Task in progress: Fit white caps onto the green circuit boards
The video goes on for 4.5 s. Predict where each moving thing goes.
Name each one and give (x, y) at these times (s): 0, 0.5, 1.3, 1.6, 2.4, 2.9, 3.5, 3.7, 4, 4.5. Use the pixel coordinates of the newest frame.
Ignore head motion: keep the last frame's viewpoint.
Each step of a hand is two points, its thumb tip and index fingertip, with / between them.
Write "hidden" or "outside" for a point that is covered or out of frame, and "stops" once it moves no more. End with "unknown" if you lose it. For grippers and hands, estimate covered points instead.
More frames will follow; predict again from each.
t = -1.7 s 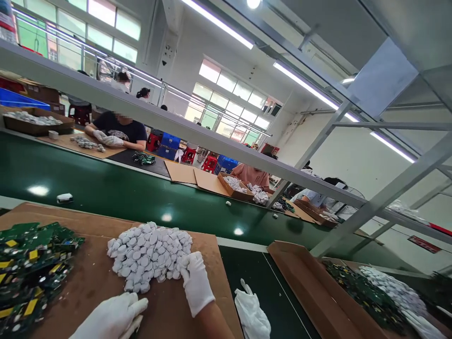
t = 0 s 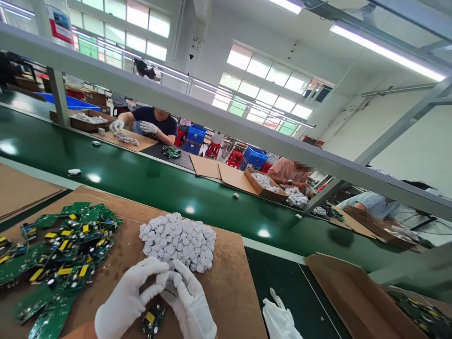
green circuit board: (153, 319) (153, 319) (160, 307) (160, 307) (155, 309) (155, 307) (154, 305) (159, 299) (167, 302) (162, 292)
white plastic cap: (170, 282) (174, 287) (174, 288) (172, 294) hidden hidden hidden (169, 292) (177, 296) (174, 293)
left hand: (163, 276)/(169, 270) (164, 298)/(183, 272) (152, 316)/(162, 296) (151, 322)/(165, 292) (152, 318)/(159, 297) (153, 315)/(158, 300) (153, 315)/(161, 298) (156, 306)/(167, 289) (161, 310)/(182, 280) (161, 287)/(182, 274)
right hand: (178, 273)/(174, 259) (173, 282)/(161, 272) (181, 281)/(177, 261) (177, 273)/(168, 281) (166, 303)/(167, 271) (163, 307)/(159, 302) (168, 306)/(162, 301) (171, 292)/(176, 270) (170, 288)/(161, 284) (164, 277)/(160, 282)

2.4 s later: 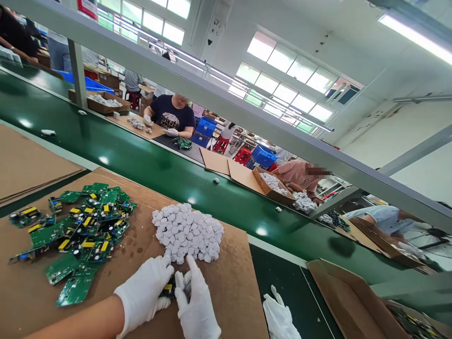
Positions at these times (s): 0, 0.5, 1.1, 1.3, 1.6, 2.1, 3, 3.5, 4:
green circuit board: (168, 289) (168, 288) (167, 286) (174, 282) (184, 286) (179, 276) (179, 274) (177, 276) (179, 269)
white plastic cap: hidden hidden hidden (179, 276) (190, 282) (187, 278) (182, 272) (182, 276) (182, 270)
left hand: (163, 296)/(169, 279) (163, 294)/(168, 281) (163, 294)/(171, 280) (168, 287)/(178, 273) (173, 291)/(193, 268) (173, 271)/(193, 261) (173, 272)/(188, 259) (174, 277)/(189, 263) (171, 278)/(187, 257)
right hand: (175, 285)/(178, 257) (173, 288)/(169, 284) (177, 288)/(171, 283) (182, 276)/(186, 257) (187, 274)/(174, 269) (180, 263)/(174, 267) (180, 261)/(177, 258) unknown

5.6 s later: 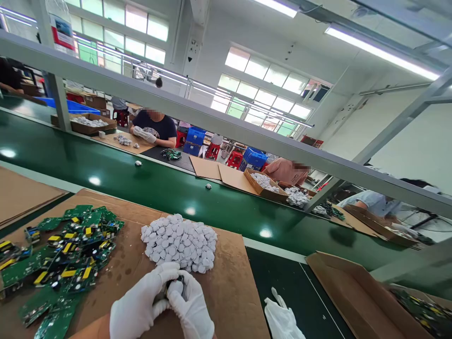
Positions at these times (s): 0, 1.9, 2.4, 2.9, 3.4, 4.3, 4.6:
green circuit board: (168, 288) (182, 280) (165, 202) (111, 189) stops
white plastic cap: (175, 288) (182, 288) (167, 199) (111, 185) stops
left hand: (166, 297)/(182, 274) (171, 277)/(178, 273) (169, 195)/(168, 192) (149, 197)/(147, 192) (124, 227)/(124, 223) (160, 305)/(172, 288) (156, 301)/(173, 286)
right hand: (169, 281)/(165, 277) (180, 266)/(172, 260) unknown

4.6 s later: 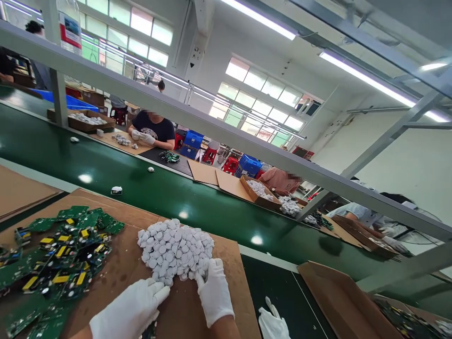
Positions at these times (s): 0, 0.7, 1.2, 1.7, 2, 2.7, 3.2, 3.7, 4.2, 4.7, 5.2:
green circuit board: (149, 331) (147, 331) (147, 331) (147, 331) (147, 331) (147, 331) (147, 331) (145, 330) (151, 330) (156, 320) (156, 320)
white plastic cap: hidden hidden hidden hidden (207, 274) (191, 289) (188, 304) (189, 319) (178, 317) (170, 319) (167, 316)
left hand: (150, 310)/(168, 294) (147, 305)/(171, 283) (154, 312)/(169, 291) (154, 311)/(169, 291) (149, 307)/(169, 288) (146, 310)/(167, 291) (147, 305)/(171, 287) outside/(149, 316) outside/(155, 320) (142, 336)/(153, 314) (146, 334)/(154, 312)
right hand: (198, 263)/(202, 255) (199, 266)/(202, 259) (210, 254)/(206, 252) (194, 267)/(197, 257) (198, 259)/(200, 251) (185, 276)/(180, 272) (180, 293)/(175, 282) (190, 290)/(182, 288) (180, 304)/(172, 302) (176, 306)/(168, 291) (170, 310)/(162, 309)

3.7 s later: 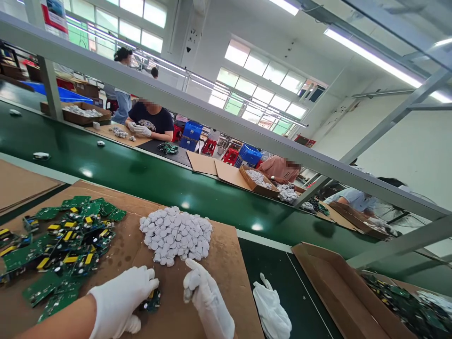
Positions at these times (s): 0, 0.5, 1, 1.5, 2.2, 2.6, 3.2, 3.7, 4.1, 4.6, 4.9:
green circuit board: (151, 300) (157, 300) (161, 293) (161, 292) (160, 295) (159, 296) (169, 280) (170, 263) (166, 276) stops
white plastic cap: (189, 290) (180, 288) (173, 290) (170, 289) (166, 286) (167, 285) (176, 275) (175, 274) (174, 273) (173, 273) (169, 275)
left hand: (137, 316)/(154, 289) (141, 310)/(159, 292) (148, 305)/(158, 287) (152, 303)/(158, 286) (153, 300)/(157, 289) (154, 301)/(158, 289) (157, 287)/(173, 267) (157, 274)/(178, 249) (157, 284)/(179, 261) stops
right hand: (189, 266)/(183, 266) (181, 278)/(174, 277) (177, 280)/(170, 268) (173, 283)/(165, 282) (162, 297)/(161, 290) (168, 296)/(162, 290) (170, 270)/(161, 271) (175, 257)/(167, 250) (163, 263)/(164, 267) (162, 271)/(164, 269) (170, 262)/(166, 268)

